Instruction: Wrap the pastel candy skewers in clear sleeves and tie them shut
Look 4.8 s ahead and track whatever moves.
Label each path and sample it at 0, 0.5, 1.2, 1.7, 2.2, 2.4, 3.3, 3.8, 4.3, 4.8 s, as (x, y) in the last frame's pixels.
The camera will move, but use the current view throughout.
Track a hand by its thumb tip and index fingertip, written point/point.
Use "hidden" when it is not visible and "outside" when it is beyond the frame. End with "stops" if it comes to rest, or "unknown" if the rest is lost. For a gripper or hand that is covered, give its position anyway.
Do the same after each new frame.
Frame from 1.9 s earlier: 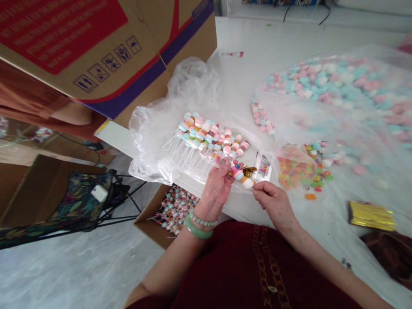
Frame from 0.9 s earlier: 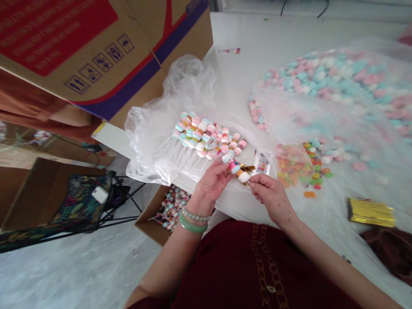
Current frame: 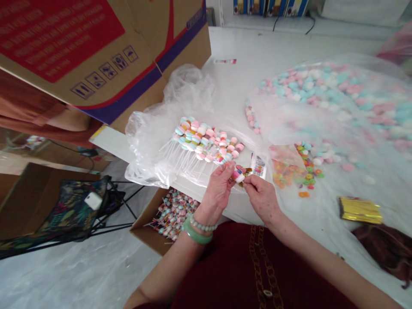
pastel candy skewer with white end: (232, 169) (228, 173) (210, 182) (220, 180) (241, 171) (226, 165) (218, 164) (223, 166) (233, 164) (249, 194)
clear printed sleeve: (228, 164) (227, 171) (209, 181) (220, 179) (242, 169) (226, 163) (219, 162) (223, 164) (233, 162) (251, 192)
gold twist tie: hidden hidden hidden hidden hidden hidden hidden (245, 167) (235, 174) (232, 196)
left hand: (236, 164)/(237, 165) (239, 176)/(238, 180) unknown
right hand: (245, 183)/(242, 187) (248, 191)/(246, 193) (232, 201)/(228, 195) (237, 196)/(235, 197) (253, 167)/(253, 168) (261, 178)/(258, 179) (246, 170)/(246, 175) (254, 169)/(253, 172) (236, 180)/(233, 185) (232, 206)/(227, 194)

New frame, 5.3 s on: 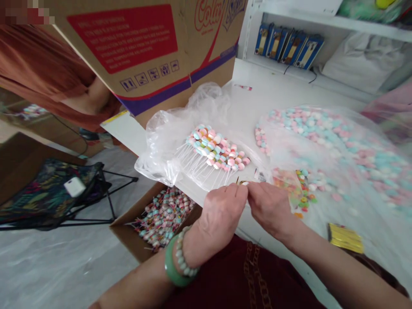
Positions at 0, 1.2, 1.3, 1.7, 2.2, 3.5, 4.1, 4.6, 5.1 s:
pink candy skewer: hidden hidden hidden hidden hidden (238, 163) (238, 163) (237, 159) (239, 185)
clear printed sleeve: hidden (259, 189) (259, 189) (261, 191) (257, 197) (226, 190) (219, 191) (213, 178) (216, 175)
right hand: (248, 195)/(246, 202) (266, 190)/(267, 195) (264, 191)/(269, 194) (270, 194)/(268, 199) (261, 195)/(264, 201) (236, 193)/(240, 203) (229, 188)/(232, 199) (242, 168)/(241, 173) (260, 209)/(260, 215)

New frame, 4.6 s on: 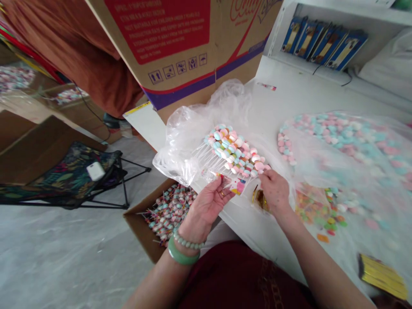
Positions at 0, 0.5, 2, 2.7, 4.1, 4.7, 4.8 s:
pink candy skewer: (261, 167) (268, 200) (276, 200) (274, 205) (273, 205) (268, 204) (268, 204)
clear printed sleeve: (232, 184) (236, 181) (243, 180) (241, 179) (248, 188) stops
left hand: (220, 178)/(222, 178) (224, 176)/(228, 176) (234, 176)/(237, 177) (235, 175)/(238, 178) (242, 182)/(247, 186) (252, 185)/(252, 188) (253, 186)/(253, 189)
right hand: (263, 176)/(260, 180) (288, 229)/(286, 235) (292, 231)/(288, 231) (292, 234)/(289, 233) (289, 225)/(289, 229) (278, 223)/(277, 230) (276, 224)/(275, 231)

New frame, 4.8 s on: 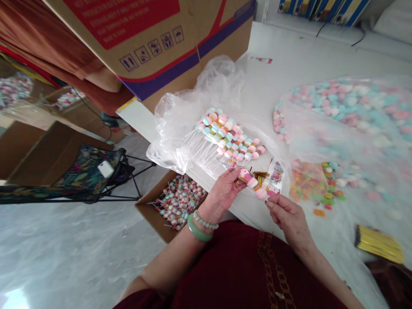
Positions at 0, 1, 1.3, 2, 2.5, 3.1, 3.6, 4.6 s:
pink candy skewer: (254, 184) (251, 183) (246, 185) (248, 180) (247, 182) (246, 183) (241, 180) (243, 173)
left hand: (243, 168)/(244, 171) (244, 169)/(247, 174) (236, 167)/(241, 170) (244, 172)/(246, 177) (240, 165)/(240, 165) (238, 167)/(242, 171) (239, 169)/(244, 172) (265, 193)/(262, 193)
right hand: (267, 203)/(267, 209) (264, 205)/(262, 210) (262, 207)/(258, 210) (260, 194)/(259, 199) (260, 198)/(259, 202) (261, 199)/(259, 202) (261, 201)/(258, 205) (265, 194)/(254, 189)

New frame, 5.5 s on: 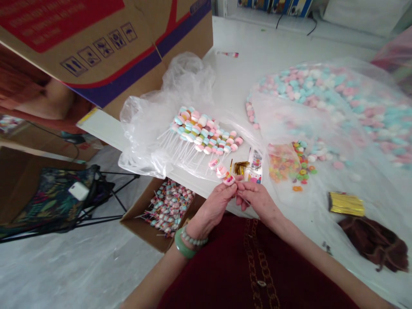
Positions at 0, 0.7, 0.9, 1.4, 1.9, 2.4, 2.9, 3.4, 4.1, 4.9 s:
pink candy skewer: (222, 173) (222, 176) (233, 169) (237, 167) (252, 208) (238, 159) (220, 201) hidden hidden hidden
clear printed sleeve: (221, 172) (223, 174) (234, 167) (237, 165) (254, 209) (239, 157) (218, 202) hidden hidden hidden
gold twist tie: hidden hidden (233, 184) (229, 181) (233, 203) (223, 175) (228, 197) hidden hidden hidden
clear printed sleeve: hidden hidden hidden hidden hidden hidden hidden (256, 168) (262, 185) (202, 179)
left hand: (238, 183)/(241, 187) (225, 188)/(222, 197) (233, 182)/(230, 191) (235, 179)/(233, 190) (234, 204)/(228, 211) (218, 180)/(217, 172) (225, 211)/(229, 200) (164, 213)/(161, 203) (259, 183)/(258, 192) (195, 165)/(196, 173)
right hand: (239, 190)/(237, 194) (260, 174)/(256, 176) (242, 187)/(233, 188) (239, 185)/(235, 188) (240, 204)/(240, 205) (229, 177)/(229, 184) (223, 195)/(226, 204) (259, 174)/(266, 173) (271, 180)/(269, 184) (224, 160)/(226, 157)

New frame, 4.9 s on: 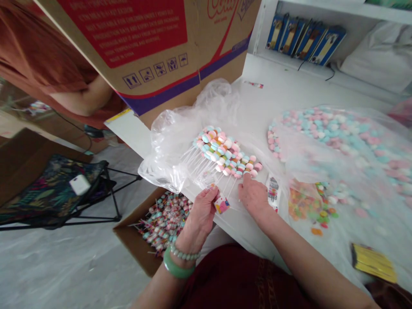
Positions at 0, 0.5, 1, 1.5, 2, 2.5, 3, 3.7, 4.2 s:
pastel candy skewer with blue end: (250, 173) (262, 180) (252, 206) (255, 201) (254, 200) (252, 200) (254, 199) (252, 202) (251, 201)
clear printed sleeve: (219, 200) (226, 196) (223, 183) (224, 185) (223, 184) (227, 181) (235, 181) (238, 183) (239, 182)
left hand: (219, 186)/(218, 194) (226, 187)/(225, 193) (221, 179)/(221, 180) (221, 180)/(219, 180) (221, 180)/(219, 182) (227, 179)/(226, 178) (235, 180)/(234, 182) (243, 188)/(243, 190) (246, 187)/(245, 186)
right hand: (243, 183)/(245, 179) (270, 199)/(270, 203) (276, 229)/(271, 231) (279, 226)/(274, 221) (279, 226)/(273, 221) (276, 225)/(269, 221) (270, 222)/(267, 223) (270, 225)/(263, 225) (264, 224)/(261, 226)

